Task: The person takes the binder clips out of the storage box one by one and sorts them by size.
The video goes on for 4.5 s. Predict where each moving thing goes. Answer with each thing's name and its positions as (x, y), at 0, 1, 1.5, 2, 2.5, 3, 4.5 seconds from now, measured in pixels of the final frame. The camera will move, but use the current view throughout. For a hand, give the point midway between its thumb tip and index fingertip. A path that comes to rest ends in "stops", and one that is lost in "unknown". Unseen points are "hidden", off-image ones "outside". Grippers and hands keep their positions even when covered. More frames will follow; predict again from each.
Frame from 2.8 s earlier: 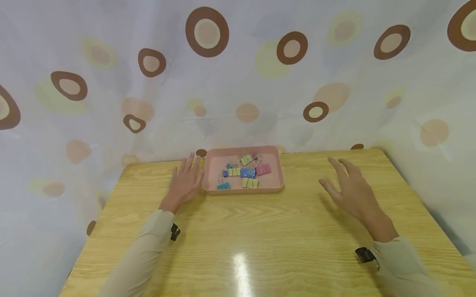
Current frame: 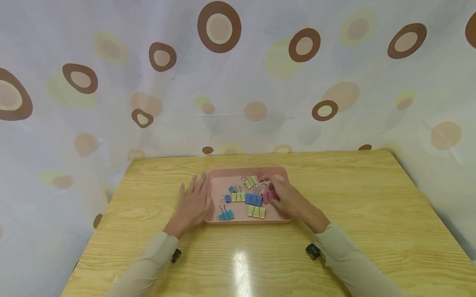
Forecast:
large pink binder clip: (269, 197) (269, 199) (269, 199) (273, 195) (279, 191) (285, 188) (307, 176)
right hand: (271, 187) (270, 197) (270, 197) (275, 193) (283, 188) (290, 184) (312, 171)

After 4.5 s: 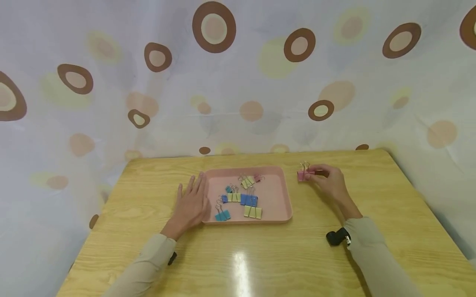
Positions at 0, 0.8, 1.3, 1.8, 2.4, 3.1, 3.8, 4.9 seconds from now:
large blue binder clip: (249, 200) (249, 200) (249, 200) (249, 200) (249, 200) (249, 200) (249, 200) (271, 191)
right hand: (309, 171) (310, 173) (315, 166) (298, 177) (275, 188) (257, 194) (255, 197) (275, 186)

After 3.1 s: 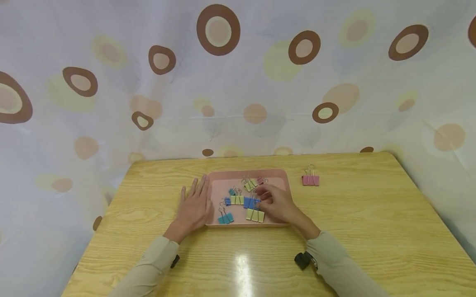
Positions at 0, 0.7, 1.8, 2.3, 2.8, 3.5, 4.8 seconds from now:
large blue binder clip: (252, 203) (253, 203) (275, 193) (287, 189) (301, 182) (324, 179) (338, 180)
right hand: (261, 197) (258, 199) (279, 189) (292, 185) (307, 178) (330, 175) (341, 176)

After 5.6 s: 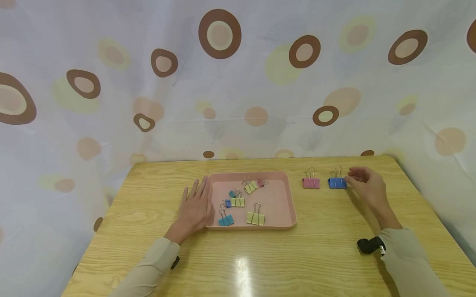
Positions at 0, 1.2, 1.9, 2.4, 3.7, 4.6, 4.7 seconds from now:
large yellow binder clip: (256, 219) (256, 219) (256, 219) (256, 219) (254, 217) (268, 204) (271, 202)
right hand: (348, 173) (310, 183) (279, 197) (263, 202) (258, 214) (272, 201) (276, 198)

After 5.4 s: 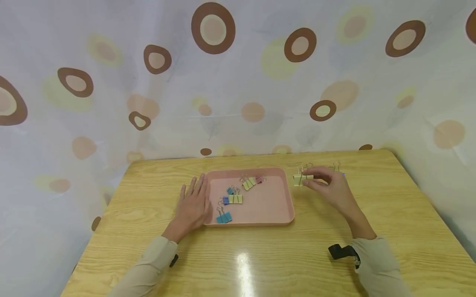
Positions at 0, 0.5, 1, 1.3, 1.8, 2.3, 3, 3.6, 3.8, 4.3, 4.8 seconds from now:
large yellow binder clip: (302, 179) (322, 173) (346, 171) (355, 173) (365, 174) (363, 176) stops
right hand: (306, 176) (327, 171) (351, 169) (360, 169) (370, 171) (369, 173) (369, 173) (369, 169) (360, 171) (335, 175) (306, 180)

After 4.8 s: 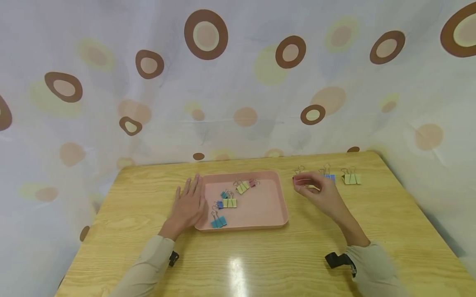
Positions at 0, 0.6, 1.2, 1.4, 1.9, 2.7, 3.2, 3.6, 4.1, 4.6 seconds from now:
medium teal binder clip: (219, 222) (219, 222) (219, 222) (219, 222) (218, 222) (222, 219) (228, 214) (246, 210) (263, 208) (284, 198)
right hand: (298, 182) (257, 192) (230, 209) (228, 212) (226, 218) (228, 213) (235, 208) (252, 205) (269, 203) (289, 195)

